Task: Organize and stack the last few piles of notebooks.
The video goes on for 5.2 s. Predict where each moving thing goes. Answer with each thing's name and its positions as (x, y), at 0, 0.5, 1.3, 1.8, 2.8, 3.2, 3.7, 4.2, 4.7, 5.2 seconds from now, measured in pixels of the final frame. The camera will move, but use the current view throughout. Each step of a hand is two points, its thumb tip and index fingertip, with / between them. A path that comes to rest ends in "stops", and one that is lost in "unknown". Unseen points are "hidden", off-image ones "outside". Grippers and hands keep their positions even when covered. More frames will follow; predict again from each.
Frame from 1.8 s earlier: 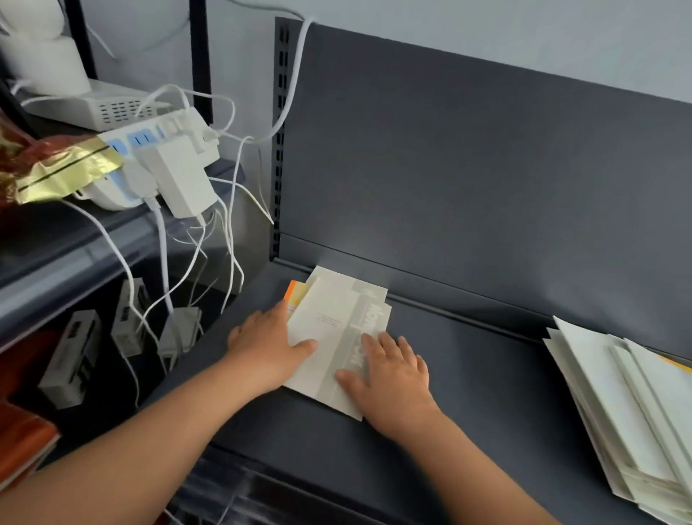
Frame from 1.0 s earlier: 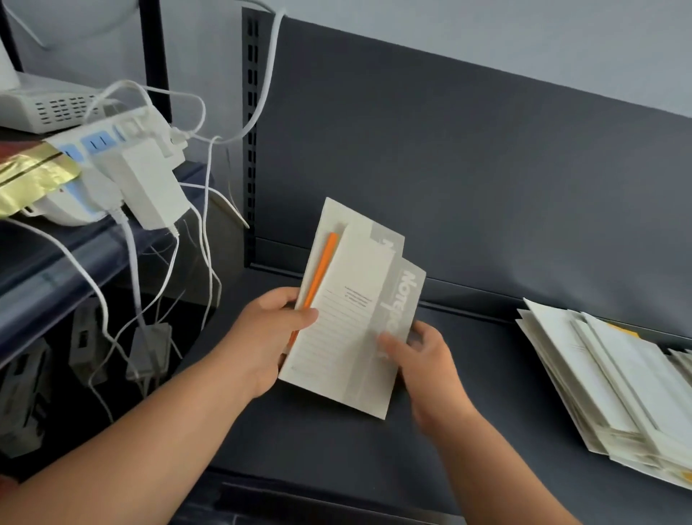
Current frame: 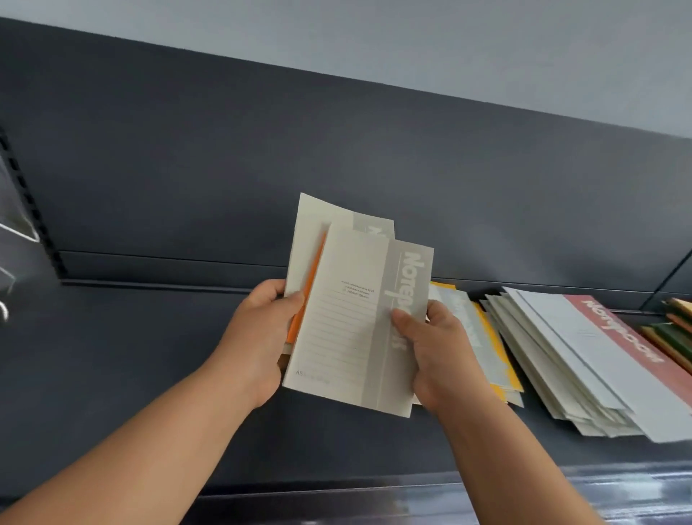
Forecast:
grey-striped notebook: (360, 323) (454, 337) (473, 385) (473, 385) hidden hidden hidden hidden hidden hidden
small yellow Gambit notebook: (309, 284) (359, 293) (481, 322) (516, 334) outside outside outside outside outside outside
grey-striped notebook: (328, 219) (330, 223) (433, 274) (416, 321) (424, 324) stops
left hand: (305, 291)/(314, 289) (334, 304)/(337, 288) (422, 300)/(436, 288) (412, 320)/(394, 277) outside outside outside outside outside outside/(659, 343)
right hand: (390, 312)/(391, 302) (482, 322)/(489, 306) (509, 330)/(507, 313) (545, 337)/(545, 322) outside outside outside outside outside outside

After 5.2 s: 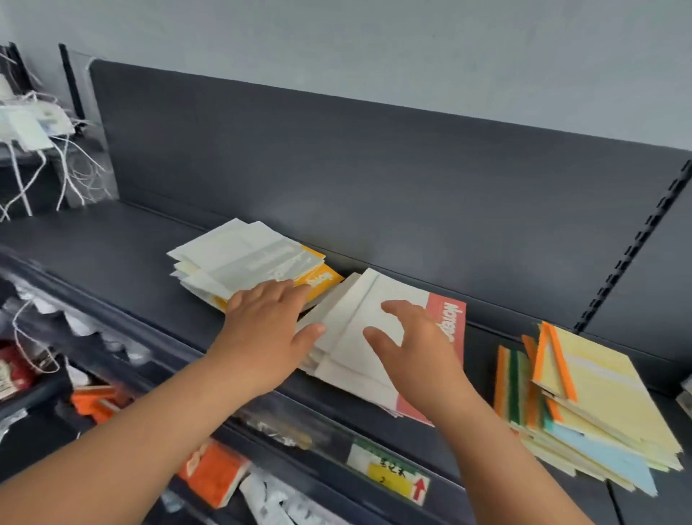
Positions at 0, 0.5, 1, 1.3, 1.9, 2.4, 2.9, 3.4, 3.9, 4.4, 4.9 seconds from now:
stack of notebooks with grey-striped cover: (249, 265) (249, 265) (243, 269) (249, 268) (206, 251) (164, 215) (158, 196) (118, 194) (118, 197) (115, 195) (120, 194)
left hand: (327, 312)/(314, 274) (183, 268)/(179, 238) (198, 242)/(186, 223) (209, 238)/(197, 229) (167, 225)/(173, 228) (107, 211)/(111, 188) (106, 204)/(105, 173) (88, 175)/(81, 132) (101, 147)/(106, 141) (101, 144)/(108, 130) (103, 145)/(117, 138)
right hand: (367, 321)/(381, 292) (250, 279)/(281, 270) (250, 261)/(285, 257) (240, 256)/(283, 248) (186, 247)/(226, 224) (157, 227)/(189, 210) (149, 205)/(165, 191) (110, 176)/(161, 149) (134, 155)/(133, 166) (137, 153)/(151, 143) (147, 159)/(163, 149)

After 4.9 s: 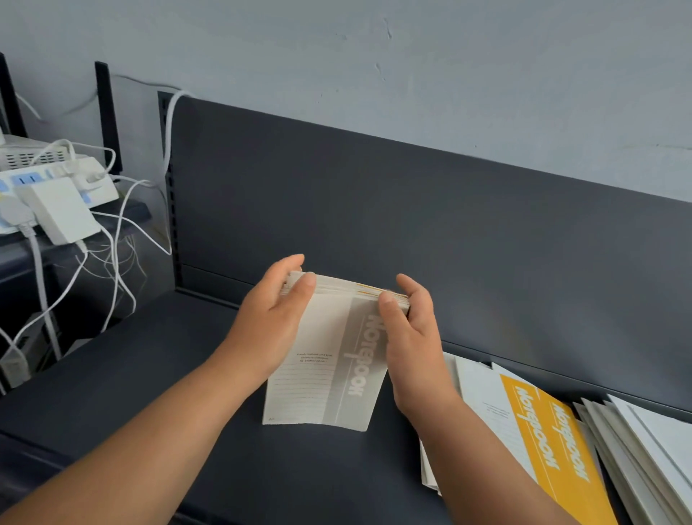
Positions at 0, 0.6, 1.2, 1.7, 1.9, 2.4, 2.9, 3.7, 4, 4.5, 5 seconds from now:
stack of notebooks with grey-striped cover: (333, 352) (339, 354) (343, 343) (338, 356) (333, 364) (329, 390) (329, 383) (304, 368) stops
stack of notebooks with yellow-striped cover: (524, 438) (524, 438) (524, 438) (524, 438) (524, 438) (524, 438) (524, 438) (524, 438) (524, 438) (479, 437) (468, 436)
left hand: (310, 273)/(306, 250) (313, 325)/(314, 283) (306, 316)/(316, 280) (304, 311)/(315, 275) (304, 308)/(311, 285) (314, 333)/(301, 310) (320, 323)/(304, 304) (420, 353)/(403, 301) (481, 393)/(458, 341) (488, 420)/(448, 375) (482, 414)/(442, 380)
right hand: (383, 291)/(391, 268) (369, 322)/(379, 298) (378, 333)/(382, 299) (368, 335)/(376, 314) (364, 332)/(378, 318) (359, 359)/(372, 354) (354, 346)/(367, 342) (454, 373)/(472, 339) (538, 416)/(558, 389) (534, 440)/(557, 423) (537, 434)/(571, 411)

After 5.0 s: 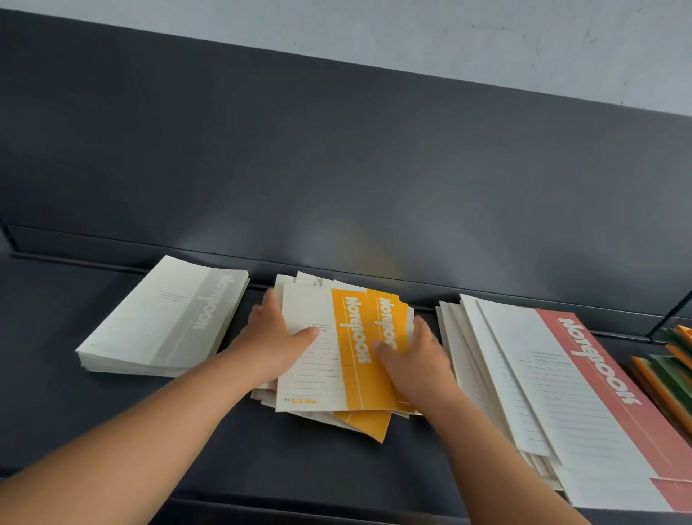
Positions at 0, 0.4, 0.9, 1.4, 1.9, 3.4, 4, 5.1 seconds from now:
stack of notebooks with yellow-striped cover: (337, 352) (333, 350) (340, 345) (340, 344) (357, 273) (340, 317) stops
left hand: (317, 327)/(287, 302) (305, 329)/(295, 325) (321, 327)/(303, 309) (319, 335)/(303, 310) (325, 298)/(306, 247) (317, 291)/(315, 217) (296, 270)/(316, 203) (334, 289)/(327, 200)
right hand: (369, 336)/(413, 312) (355, 335)/(393, 304) (371, 332)/(409, 310) (371, 335)/(400, 324) (386, 285)/(420, 254) (366, 282)/(388, 234) (373, 267)/(388, 212) (354, 280)/(399, 198)

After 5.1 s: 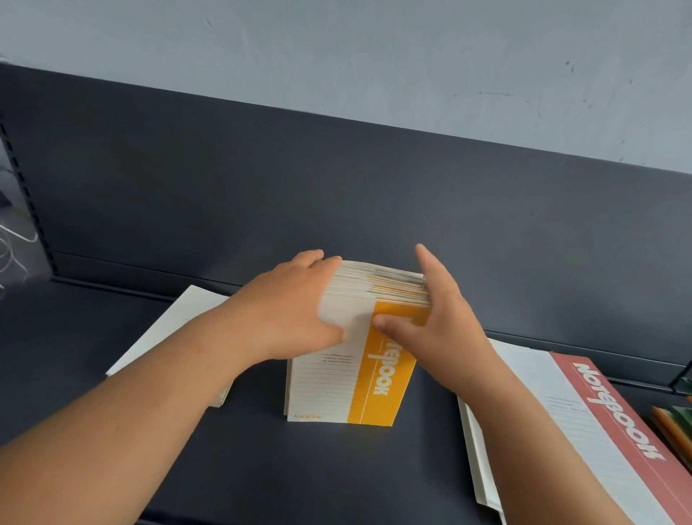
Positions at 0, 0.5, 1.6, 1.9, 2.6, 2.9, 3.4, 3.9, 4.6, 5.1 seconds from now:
stack of notebooks with yellow-striped cover: (353, 349) (350, 348) (347, 341) (300, 328) (231, 334) (237, 345) (242, 341) (242, 338) (234, 333) (227, 329)
left hand: (350, 325)/(346, 242) (320, 323)/(317, 259) (304, 329)/(301, 287) (259, 287)/(253, 281) (176, 283)/(174, 293) (177, 293)/(176, 305) (176, 288)/(195, 301) (170, 291)/(176, 270) (161, 370)/(181, 304) (159, 343)/(165, 264)
right hand: (369, 316)/(413, 241) (364, 320)/(395, 275) (373, 338)/(379, 311) (330, 308)/(325, 301) (235, 307)/(239, 308) (236, 316)/(246, 314) (225, 309)/(228, 316) (219, 315)/(241, 313) (167, 392)/(227, 315) (180, 361)/(236, 305)

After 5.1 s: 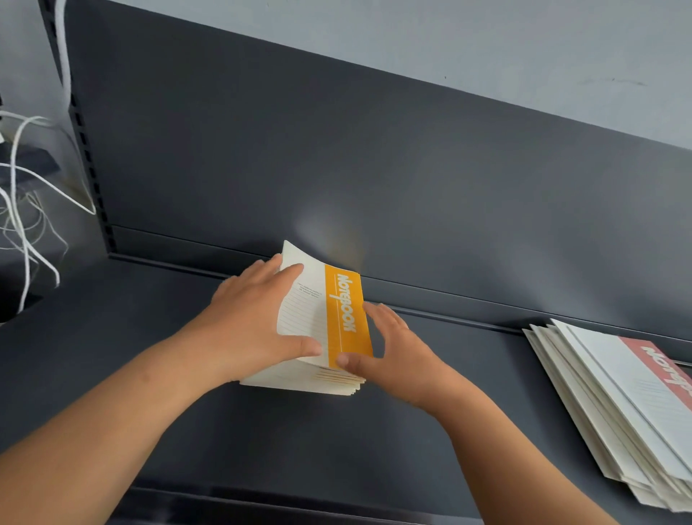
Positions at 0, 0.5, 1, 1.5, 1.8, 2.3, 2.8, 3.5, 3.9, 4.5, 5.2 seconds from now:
stack of notebooks with yellow-striped cover: (316, 314) (289, 301) stops
stack of large notebooks with red-striped cover: (619, 401) (619, 401) (619, 401) (569, 405) (559, 405) (574, 410) (532, 351) (460, 294) (467, 311) (461, 308) (459, 311)
left hand: (331, 339)/(309, 253) (425, 346)/(410, 263) (594, 389)/(562, 313) (680, 412)/(615, 359) outside/(625, 386) (687, 396)/(631, 363) (628, 363)/(597, 309) (535, 304)/(525, 276) (521, 308)/(530, 252) (553, 304)/(516, 223) (535, 259)/(534, 197)
right hand: (332, 355)/(362, 294) (431, 354)/(442, 310) (605, 390)/(609, 349) outside outside outside outside (588, 331)/(593, 308) (594, 314)/(596, 298) (592, 296)/(597, 264) (623, 253)/(618, 223)

